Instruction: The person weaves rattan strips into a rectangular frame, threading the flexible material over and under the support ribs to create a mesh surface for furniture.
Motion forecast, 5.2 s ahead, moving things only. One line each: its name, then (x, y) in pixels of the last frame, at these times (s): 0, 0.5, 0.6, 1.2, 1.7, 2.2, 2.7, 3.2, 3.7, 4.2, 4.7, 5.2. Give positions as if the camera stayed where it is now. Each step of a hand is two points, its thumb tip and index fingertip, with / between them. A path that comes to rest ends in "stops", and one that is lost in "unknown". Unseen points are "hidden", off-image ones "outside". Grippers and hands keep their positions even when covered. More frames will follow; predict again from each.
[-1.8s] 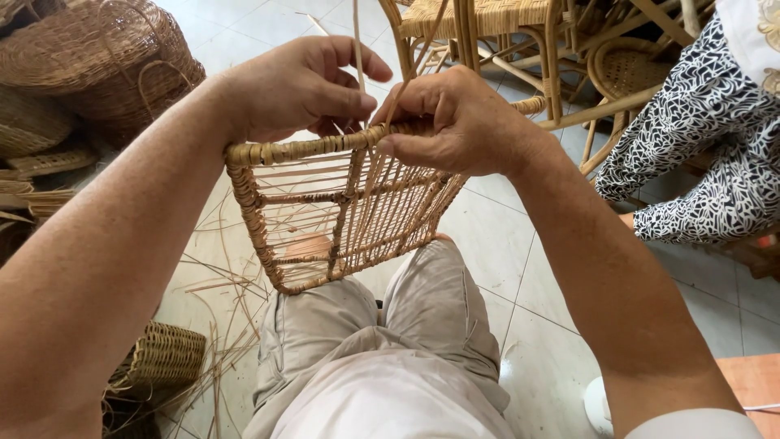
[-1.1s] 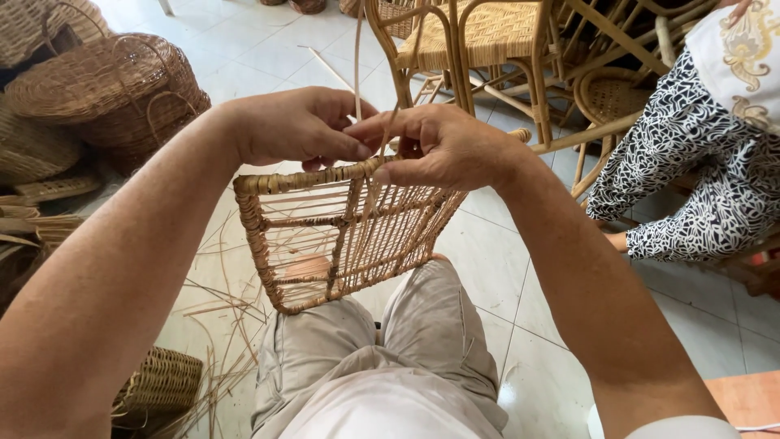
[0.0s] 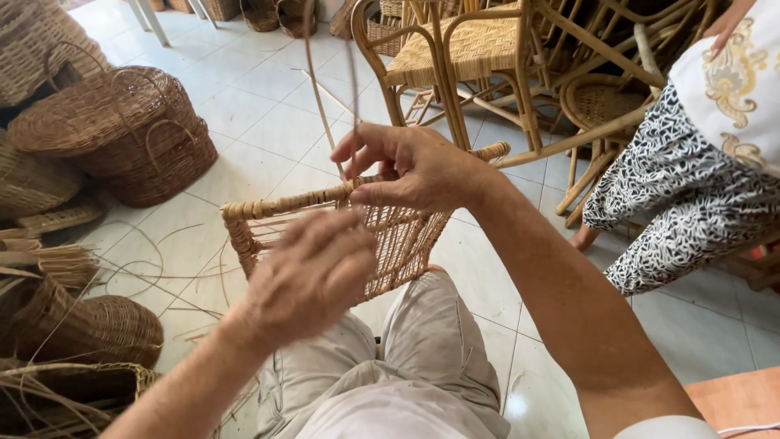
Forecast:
rectangular woven rattan frame: (388, 241) (358, 236) (350, 240) (347, 237) (344, 238) (348, 249) (355, 248) (394, 267) (368, 266) (302, 264) (298, 270) (291, 282)
thin rattan weaving strip: (329, 128) (310, 286) (300, 300) (347, 240) (338, 244) (310, 219) (349, 230) (231, 283) (226, 295) (325, 318) (328, 324) (318, 337)
left hand: (365, 261)/(373, 265) (299, 405)/(300, 408) (278, 411)/(273, 415) (351, 288)/(352, 264) (337, 293)/(337, 319) (304, 234)/(264, 261) (338, 210)/(304, 224) (379, 299)/(338, 306) (360, 315)/(326, 329) (313, 310)/(297, 321) (319, 318)/(301, 329) (314, 350)/(289, 362)
right hand: (351, 201)/(336, 169) (341, 185)/(346, 175) (336, 188)/(338, 180) (342, 198)/(329, 184) (340, 193)/(327, 181) (348, 212)/(338, 200) (369, 264)/(357, 240) (466, 343)/(423, 335) (416, 318)/(397, 297) (350, 298)/(332, 282) (348, 295)/(331, 280) (353, 305)/(341, 298)

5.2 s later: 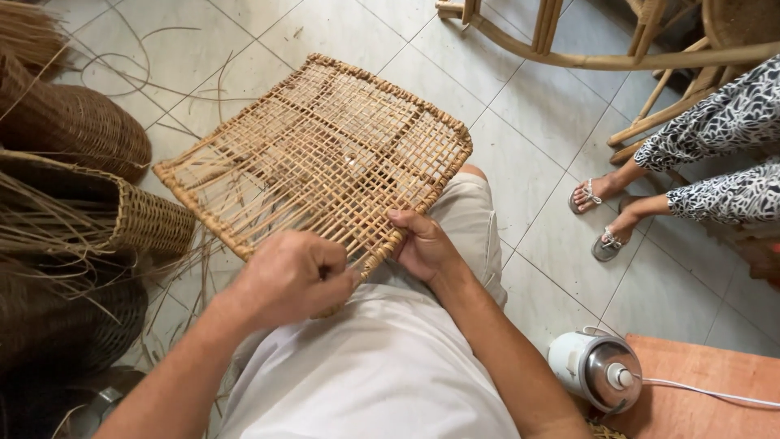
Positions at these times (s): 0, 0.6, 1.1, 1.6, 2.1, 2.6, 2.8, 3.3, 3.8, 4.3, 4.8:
rectangular woven rattan frame: (323, 168) (367, 196) (437, 224) (491, 237) (407, 199) (389, 189) (384, 180) (376, 180) (408, 170) (370, 133) (333, 123)
thin rattan weaving strip: (362, 268) (368, 287) (465, 347) (402, 328) (310, 223) (192, 158) (173, 141) outside (243, 392) (242, 323) outside
left hand: (355, 284)/(323, 288) (364, 273)/(322, 293) (473, 352)/(363, 377) (375, 315)/(273, 355) (247, 166)/(187, 184) outside outside outside (253, 340)/(262, 306) (285, 246)/(186, 108) (214, 151)/(217, 89)
right hand: (390, 217)/(376, 203) (423, 246)/(403, 228) (499, 283)/(449, 295) (516, 433)/(572, 405) (364, 302)/(360, 227) (378, 313)/(376, 263) (379, 307)/(374, 264) (357, 305)/(341, 250) (358, 308)/(340, 247) (339, 204)/(323, 147) (327, 127)/(335, 79)

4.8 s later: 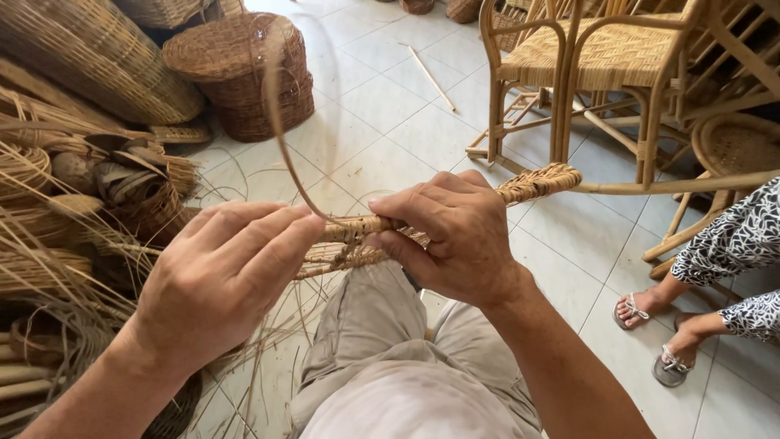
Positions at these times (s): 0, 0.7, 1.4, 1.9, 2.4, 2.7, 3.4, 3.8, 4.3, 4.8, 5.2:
rectangular woven rattan frame: (372, 232) (396, 222) (421, 253) (411, 264) (411, 257) (422, 245) (416, 244) (423, 248) (437, 233) (440, 219) (434, 227)
thin rattan weaving strip: (278, 128) (364, 136) (281, 216) (173, 322) (318, 366) (344, 330) (342, 206) (377, 207) (399, 140) (397, 273) (390, 242)
left hand: (309, 245)/(319, 215) (280, 246)/(253, 233) unknown
right hand: (368, 233)/(374, 210) (386, 201)/(399, 182) (390, 328)/(391, 297) (378, 350)/(374, 321) (374, 346)/(372, 310) (370, 333)/(362, 292) (384, 308)/(372, 260) (397, 304)/(383, 257) (420, 243)/(427, 202) (443, 217)/(445, 182) (403, 247)/(400, 215)

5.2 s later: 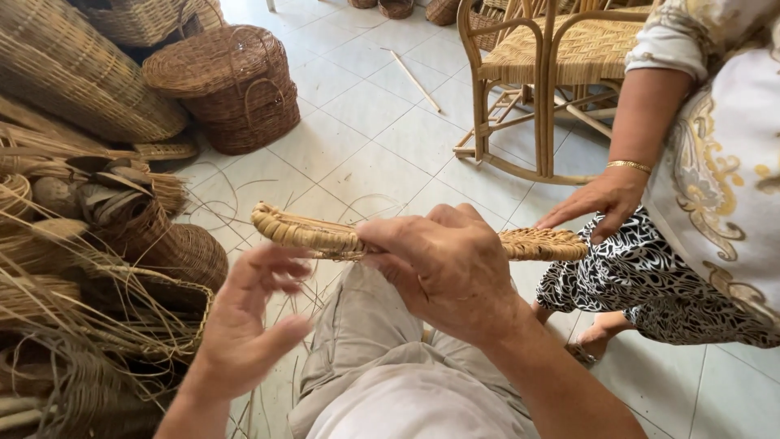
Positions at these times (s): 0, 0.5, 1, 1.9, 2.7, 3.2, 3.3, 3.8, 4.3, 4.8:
rectangular woven rattan frame: (396, 240) (393, 247) (393, 252) (374, 227) (385, 293) (385, 305) (380, 303) (377, 283) (367, 288) (384, 295)
thin rattan weaving strip: (353, 259) (350, 270) (347, 260) (342, 241) hidden hidden hidden (378, 382) (99, 436) (112, 418)
left hand: (310, 315)/(299, 254) (342, 274)/(335, 258) (344, 287)/(351, 274) (342, 264)/(339, 240) (338, 355)/(354, 325) outside outside/(373, 435) (367, 409)/(368, 402) (349, 380)/(336, 394) (374, 366)/(342, 374)
right hand: (367, 262)/(363, 231) (358, 285)/(358, 243) (360, 292)/(350, 280) (360, 234)/(361, 216) (392, 375)/(383, 370) (375, 394)/(369, 401) (377, 401)/(368, 397) (379, 355)/(378, 336) (363, 375)/(357, 360) (391, 400)/(386, 390)

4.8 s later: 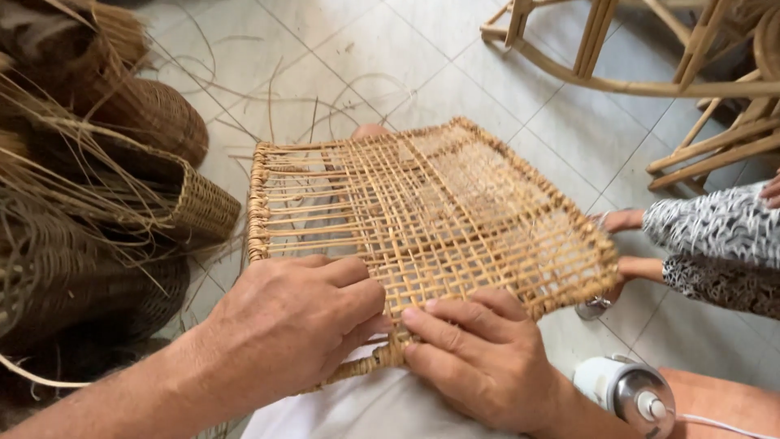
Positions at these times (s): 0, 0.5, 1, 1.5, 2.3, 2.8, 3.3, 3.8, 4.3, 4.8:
rectangular woven rattan frame: (414, 232) (421, 214) (410, 202) (405, 188) (397, 181) (395, 175) (393, 177) (388, 178) (387, 182) (391, 185)
thin rattan weaving strip: (43, 378) (162, 388) hidden hidden (154, 337) (190, 278) (220, 228) (249, 233) (377, 253) (325, 222)
left hand: (394, 318)/(353, 322) (402, 329)/(369, 337) (395, 287)/(365, 292) (405, 273)/(388, 271) (401, 274)/(383, 270) (396, 268)/(376, 267) (392, 263)/(373, 266) (389, 263)/(373, 264) (350, 244)/(340, 246) (239, 180)/(245, 176)
right hand: (414, 364)/(408, 349) (546, 311)/(554, 264) (475, 240)/(455, 207) (469, 240)/(458, 203) (408, 298)/(401, 266) (411, 282)/(409, 259) (406, 270)/(405, 261) (408, 276)/(407, 256) (406, 274)/(419, 274) (412, 281)/(431, 289)

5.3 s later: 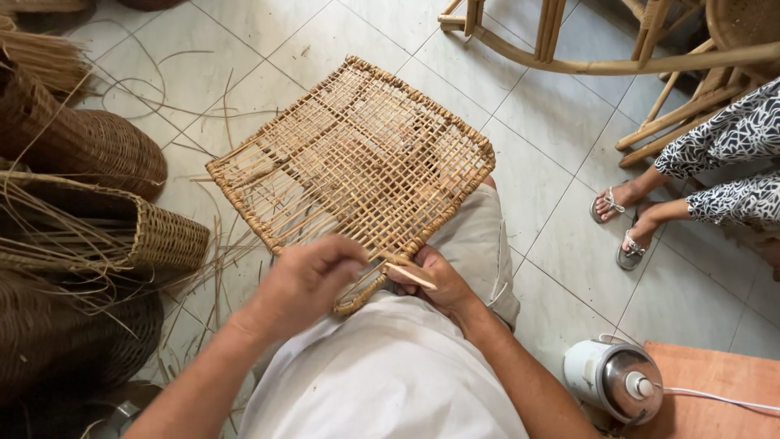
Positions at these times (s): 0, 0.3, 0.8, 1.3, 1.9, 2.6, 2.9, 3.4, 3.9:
rectangular woven rattan frame: (356, 174) (352, 172) (353, 181) (345, 178) (342, 179) (339, 173) stops
thin rattan weaving strip: (408, 273) (380, 278) (303, 230) (302, 206) (370, 277) (356, 235) (378, 233) (397, 251) (389, 259)
left hand: (354, 264)/(362, 252) (370, 292)/(366, 285) (326, 249)/(331, 240) (361, 285)/(348, 273) (371, 264)/(366, 258) (372, 258)/(363, 259) (375, 261)/(369, 261) (375, 264)/(369, 263) (368, 259)/(365, 257)
right hand: (384, 271)/(393, 264) (384, 271)/(392, 265) (379, 273)/(393, 276) (378, 273)/(391, 273) (377, 281)/(381, 270) (355, 232)/(353, 233) (410, 197)/(405, 192) (471, 237)/(464, 217) (413, 304)/(408, 300)

